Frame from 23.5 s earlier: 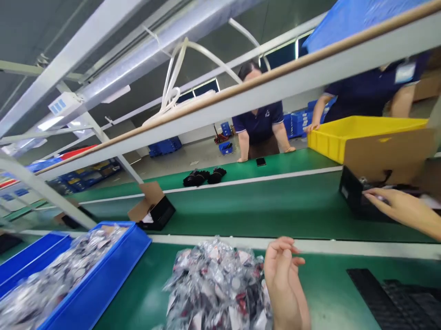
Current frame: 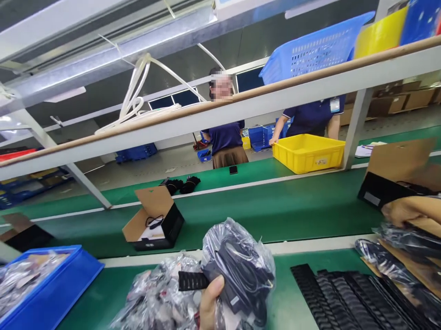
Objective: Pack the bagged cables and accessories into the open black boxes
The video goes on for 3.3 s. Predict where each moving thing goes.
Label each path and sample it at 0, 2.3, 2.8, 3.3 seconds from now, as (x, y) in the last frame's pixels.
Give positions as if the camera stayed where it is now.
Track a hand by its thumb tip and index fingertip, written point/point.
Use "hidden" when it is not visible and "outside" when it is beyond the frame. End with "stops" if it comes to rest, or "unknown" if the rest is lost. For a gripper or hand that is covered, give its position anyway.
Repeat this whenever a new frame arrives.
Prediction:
black flat strap: (196, 280) (123, 309) (196, 228) (196, 225)
bagged coiled black cable: (240, 261) (193, 226) (187, 239) (187, 239)
small bagged accessory: (231, 319) (199, 286) (222, 284) (213, 271)
left hand: (222, 276)/(227, 276) (172, 273)/(203, 260) (191, 252)/(198, 244) (186, 260)/(193, 249)
right hand: (368, 204)/(376, 208) (198, 227)/(199, 222) (218, 220)/(217, 217) unknown

